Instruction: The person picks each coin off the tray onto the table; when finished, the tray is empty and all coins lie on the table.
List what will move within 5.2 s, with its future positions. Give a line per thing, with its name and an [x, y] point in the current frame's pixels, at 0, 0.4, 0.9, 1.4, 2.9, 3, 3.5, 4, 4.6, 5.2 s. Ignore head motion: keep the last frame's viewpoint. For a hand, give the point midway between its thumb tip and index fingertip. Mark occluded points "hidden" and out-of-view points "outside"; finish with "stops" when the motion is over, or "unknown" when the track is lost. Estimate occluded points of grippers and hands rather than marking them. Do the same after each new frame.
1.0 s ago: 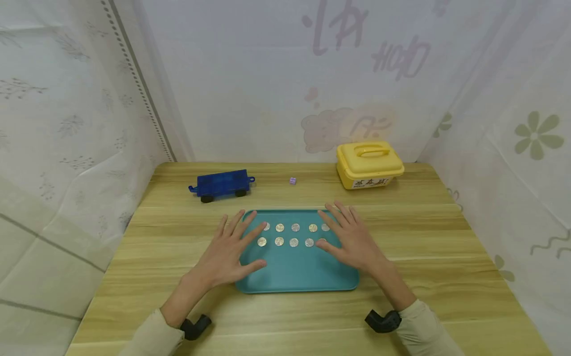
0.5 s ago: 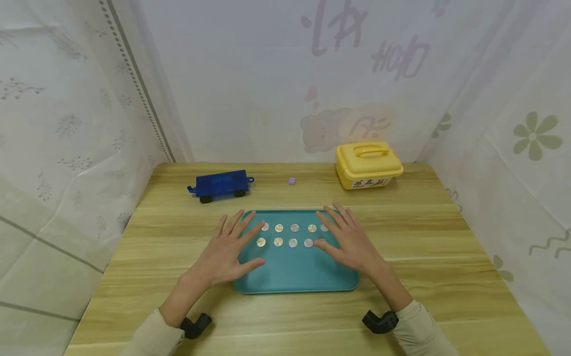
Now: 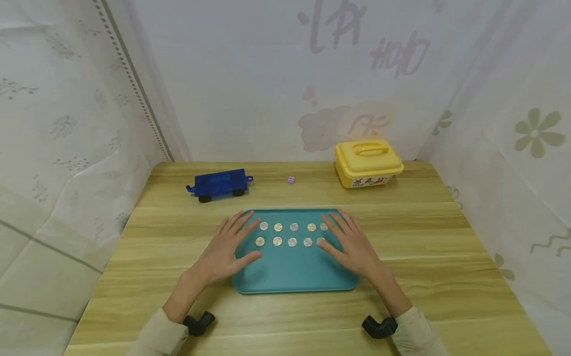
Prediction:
gold coin: [320, 240] [320, 240] [320, 240] [320, 241] [348, 221] [354, 218] [362, 210] stops
left hand: [254, 237] [250, 227] [239, 214] stops
right hand: [316, 231] [319, 234] [316, 241] [313, 244] [343, 222] [348, 220] [356, 209] [355, 210] [355, 210] [322, 228]

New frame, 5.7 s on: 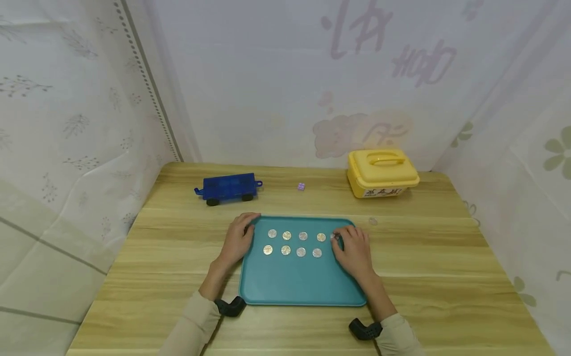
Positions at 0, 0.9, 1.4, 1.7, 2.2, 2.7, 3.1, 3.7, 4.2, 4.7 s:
silver coin: [334, 237] [334, 238] [328, 245] [329, 244] [329, 244] [332, 243] [343, 233] [392, 223] stops
right hand: [328, 238] [329, 241] [324, 245] [323, 245] [324, 245] [327, 241] [342, 231] [392, 222] stops

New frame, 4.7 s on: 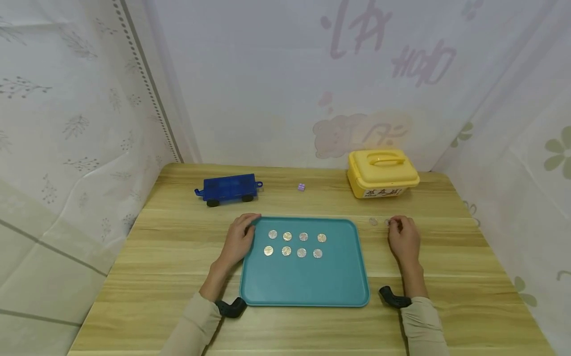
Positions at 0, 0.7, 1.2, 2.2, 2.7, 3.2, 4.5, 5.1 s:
silver coin: [318, 253] [318, 253] [318, 253] [317, 254] [317, 254] [316, 253] [324, 244] [354, 232]
right hand: [389, 222] [388, 221] [366, 229] [311, 257] [311, 257] [308, 257] [317, 249] [348, 234]

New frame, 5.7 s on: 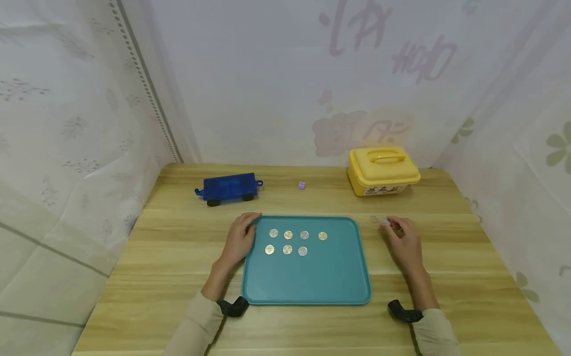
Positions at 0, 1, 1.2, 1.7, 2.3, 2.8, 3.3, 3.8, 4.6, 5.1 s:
silver coin: [385, 223] [401, 220] stops
right hand: [381, 224] [400, 221] [400, 221] [401, 219] [394, 220] [343, 232] [299, 251] stops

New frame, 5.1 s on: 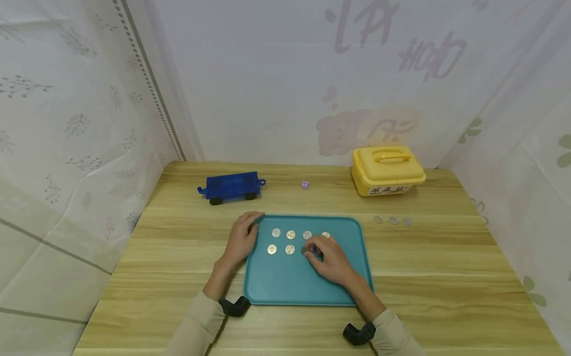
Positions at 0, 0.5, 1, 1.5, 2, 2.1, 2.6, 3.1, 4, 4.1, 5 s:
silver coin: [305, 250] [305, 250] [305, 247] [331, 231] [401, 221] [412, 222] [423, 223] [422, 224] hidden hidden [422, 224]
right hand: [299, 254] [299, 252] [300, 250] [327, 233] [399, 220] [410, 221] [423, 222] [425, 224] [410, 219] [397, 220] [290, 250]

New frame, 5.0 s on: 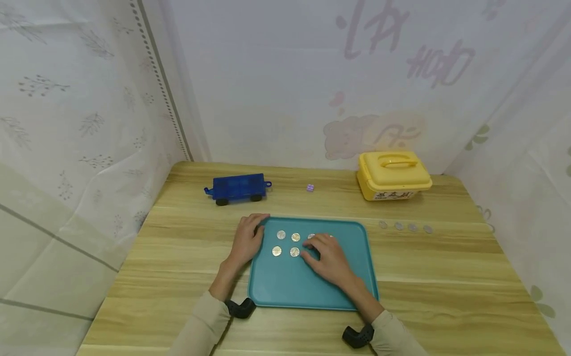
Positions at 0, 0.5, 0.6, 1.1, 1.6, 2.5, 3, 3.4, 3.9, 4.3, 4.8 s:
gold coin: [294, 252] [295, 252] [295, 252] [296, 254] [297, 254] [308, 250] [373, 229] [430, 226] [443, 231] stops
right hand: [295, 253] [288, 255] [288, 255] [290, 256] [290, 256] [303, 253] [371, 229] [427, 227] [444, 231] stops

